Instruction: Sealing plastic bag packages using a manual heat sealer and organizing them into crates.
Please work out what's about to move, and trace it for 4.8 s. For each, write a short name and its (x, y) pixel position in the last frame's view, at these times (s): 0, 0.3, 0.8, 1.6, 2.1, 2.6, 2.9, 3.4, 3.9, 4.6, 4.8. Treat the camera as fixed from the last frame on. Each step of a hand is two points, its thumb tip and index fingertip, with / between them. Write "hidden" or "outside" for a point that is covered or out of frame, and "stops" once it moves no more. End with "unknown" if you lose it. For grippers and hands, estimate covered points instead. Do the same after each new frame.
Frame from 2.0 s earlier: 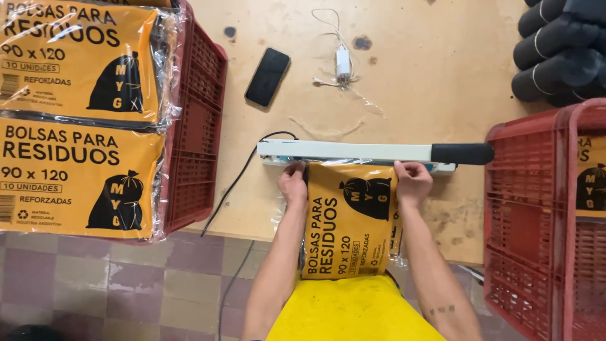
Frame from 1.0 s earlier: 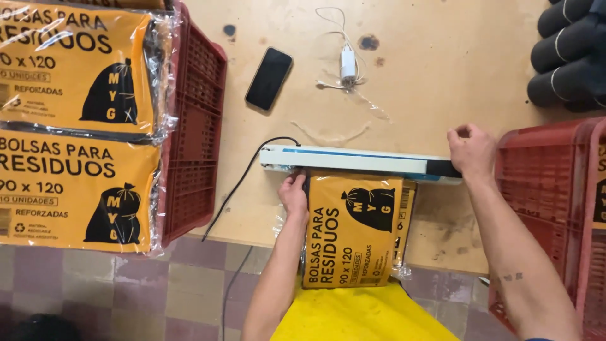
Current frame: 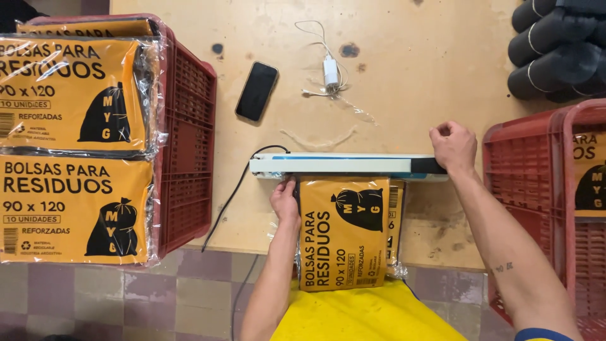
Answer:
orange trash bag package: (344, 233) (343, 233) (343, 231) (354, 269) (318, 309) (255, 303) (256, 296) (263, 291) (297, 283) (312, 267) (296, 262)
thin clear plastic strip: hidden hidden hidden hidden hidden hidden hidden (348, 279) (390, 273) (512, 252) (540, 216)
left hand: (296, 179)/(294, 179) (296, 180)/(294, 181) (298, 181)/(295, 180) (316, 263)/(313, 267) (266, 313)/(265, 313) (204, 302)/(203, 303) (198, 289)/(197, 292) (205, 278)/(203, 281) (232, 270)/(232, 273) (260, 256)/(262, 259) (250, 256)/(249, 258)
right hand: (430, 129)/(435, 131) (429, 129)/(433, 132) (432, 132)/(434, 134) (355, 225)/(355, 200) (312, 311)/(302, 302) (246, 330)/(240, 298) (260, 294)/(259, 288) (359, 274)/(355, 276) (406, 290)/(411, 289) (524, 252)/(531, 269) (571, 217)/(570, 236)

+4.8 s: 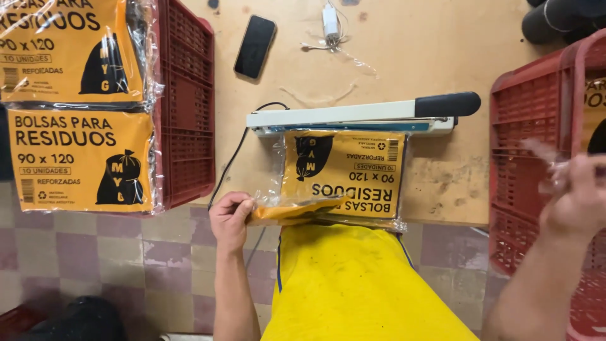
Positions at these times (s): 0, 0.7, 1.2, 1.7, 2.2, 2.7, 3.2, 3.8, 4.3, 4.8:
orange trash bag package: (298, 210) (284, 225) (208, 239) (121, 143) (109, 158) (100, 155) (87, 146) stops
orange trash bag package: (596, 112) (596, 112) (596, 112) (596, 112) (596, 112) (596, 112) (596, 112) (596, 128) (587, 121) (480, 171)
thin clear plastic strip: (549, 163) (412, 69) stops
left hand: (251, 200)/(250, 201) (233, 240)/(228, 242) (65, 284)/(80, 269) (5, 214)/outside (21, 193)/outside (40, 190)/(1, 172) (231, 191)/(220, 180) (334, 226)/(335, 212) (341, 240)/(339, 229) (294, 249)/(296, 243)
right hand: (580, 153)/(577, 173) (281, 227)/(275, 209) (206, 244)/(206, 230) (139, 156)/(156, 139) (85, 173)/(97, 124) (81, 176)/(86, 132) (425, 217)/(425, 214) (571, 153)/(580, 173) (570, 144)/(562, 157) unknown

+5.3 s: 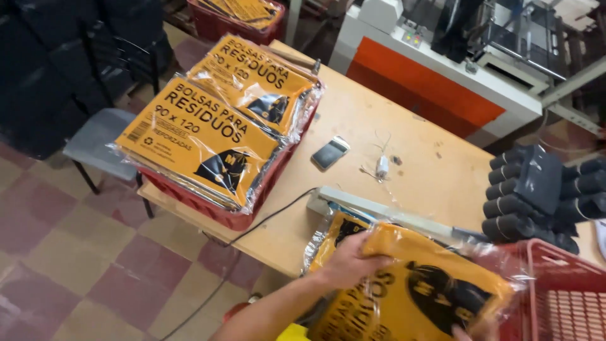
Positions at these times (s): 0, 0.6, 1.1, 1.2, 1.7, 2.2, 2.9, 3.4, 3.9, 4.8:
orange trash bag package: (417, 294) (402, 277) (410, 270) (404, 271) (384, 269) (384, 267) (395, 256) (397, 257) (396, 266) (403, 289)
white heat sealer with black handle: (398, 218) (398, 218) (398, 218) (398, 218) (398, 218) (398, 218) (373, 238) (372, 237) (374, 235) (426, 227)
left hand: (393, 265)/(397, 248) (371, 243)/(377, 247) (369, 231)/(371, 233) (369, 225)/(369, 227) (358, 229)/(354, 228) (350, 225)/(346, 225) (356, 223)/(351, 224) (355, 224)/(351, 224) (357, 224)/(354, 224) (357, 252)/(355, 253)
right hand: (455, 324)/(470, 302) (448, 284)/(440, 284) (435, 268)/(433, 267) (428, 258)/(425, 259) (417, 253)/(418, 254) (441, 236)/(444, 240) (438, 228)/(443, 235) (436, 228)/(439, 236) (437, 226)/(439, 236) (447, 250)/(452, 243)

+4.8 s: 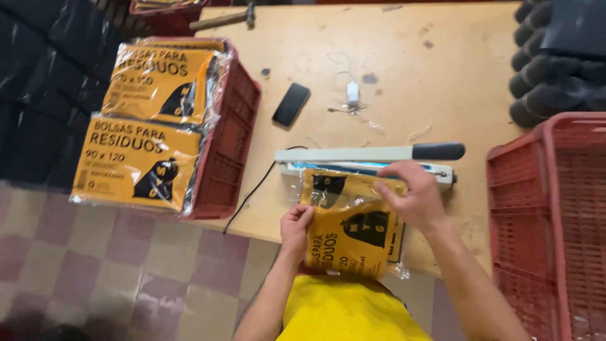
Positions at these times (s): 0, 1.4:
orange trash bag package: (350, 237) (172, 196)
left hand: (313, 207)/(311, 209) (107, 266)/(114, 238)
right hand: (375, 185)/(378, 175) (238, 174)/(241, 160)

